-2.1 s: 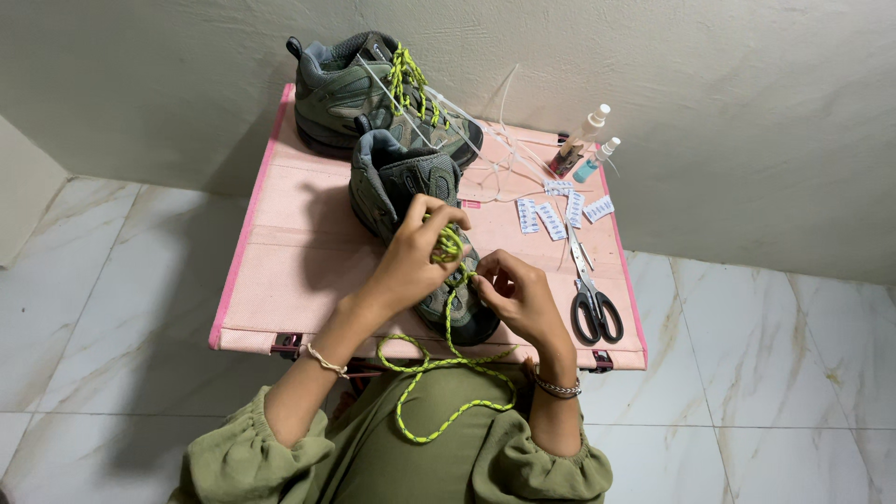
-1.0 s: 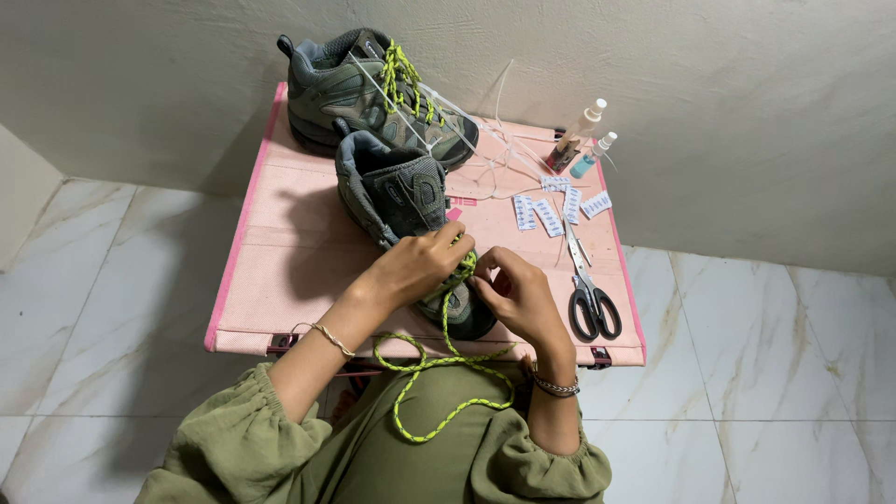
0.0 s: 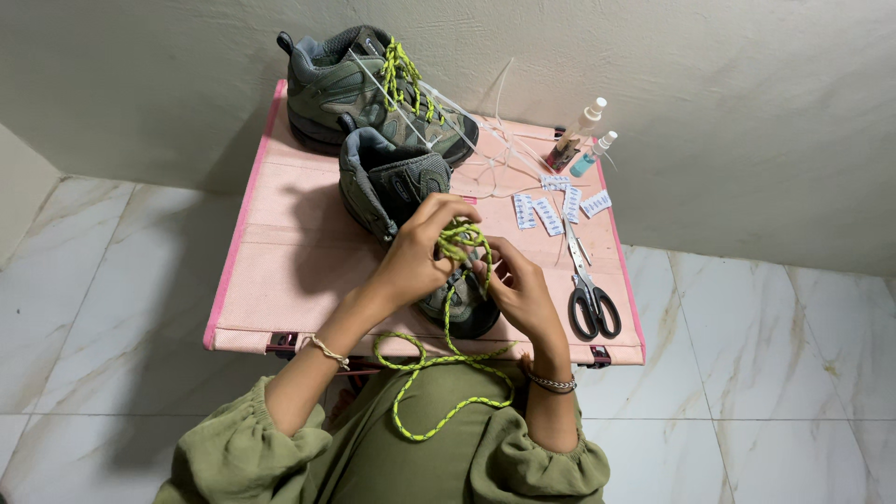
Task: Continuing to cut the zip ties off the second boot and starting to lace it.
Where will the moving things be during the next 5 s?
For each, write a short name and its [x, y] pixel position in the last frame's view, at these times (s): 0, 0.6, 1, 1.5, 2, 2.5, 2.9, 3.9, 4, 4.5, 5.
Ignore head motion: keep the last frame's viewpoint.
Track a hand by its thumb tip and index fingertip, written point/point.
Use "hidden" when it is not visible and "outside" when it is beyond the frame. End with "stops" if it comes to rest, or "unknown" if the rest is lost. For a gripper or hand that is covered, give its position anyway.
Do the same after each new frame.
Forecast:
neon green shoelace: [448, 321] [444, 328] [431, 341] stops
left hand: [459, 245]/[478, 218] [488, 291]/[477, 265] [453, 273]/[457, 283] [451, 285]/[446, 290] [449, 282]/[448, 291] [451, 293]/[446, 290] [449, 290]/[445, 286] [463, 275]/[448, 271] [466, 270]/[447, 268] [454, 265]/[454, 264] [458, 254]/[459, 255]
right hand: [473, 260]/[472, 249] [464, 263]/[474, 262] [454, 250]/[461, 259] [453, 266]/[459, 267] [453, 266]/[456, 266] [452, 263]/[461, 267] [458, 259]/[463, 274] [475, 263]/[473, 275] [468, 282]/[472, 278] [449, 325]/[471, 270] [446, 331]/[469, 273]

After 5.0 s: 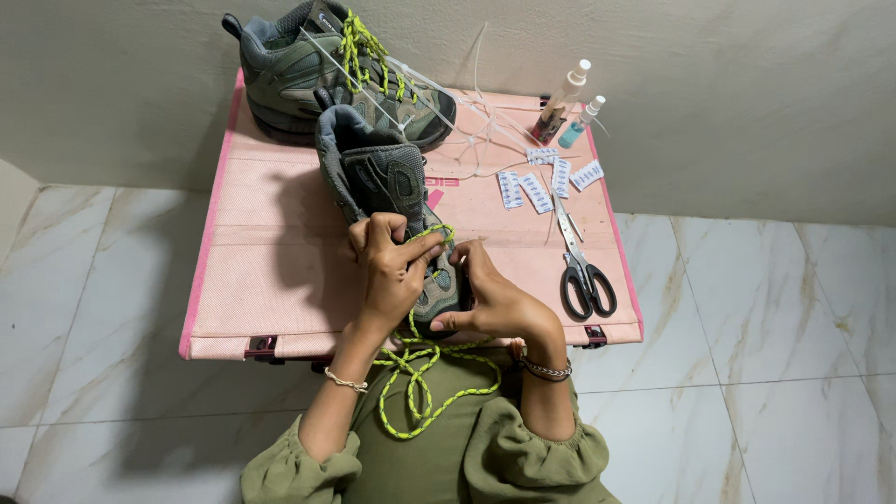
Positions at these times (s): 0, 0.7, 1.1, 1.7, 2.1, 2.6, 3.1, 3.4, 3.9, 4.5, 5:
neon green shoelace: [416, 337] [416, 334] [400, 332] [394, 311] [403, 315] [402, 314] [408, 300] [407, 304] [403, 304] stops
left hand: [437, 242]/[439, 242] [420, 309]/[405, 297] [381, 307]/[351, 282] [365, 219]/[365, 203] [473, 231]/[490, 189] [374, 285]/[380, 271] [469, 379]/[464, 348] [458, 353]/[458, 358] [361, 305]/[394, 322] [440, 312]/[447, 323] [386, 290]/[405, 273]
right hand: [430, 323]/[452, 260] [440, 293]/[453, 262] [435, 260]/[442, 231] [475, 234]/[472, 232] [491, 227]/[533, 174] [424, 263]/[434, 251] [495, 227]/[495, 238] [482, 251]/[484, 266] [444, 281]/[423, 256] [497, 263]/[493, 240] [515, 226]/[507, 202]

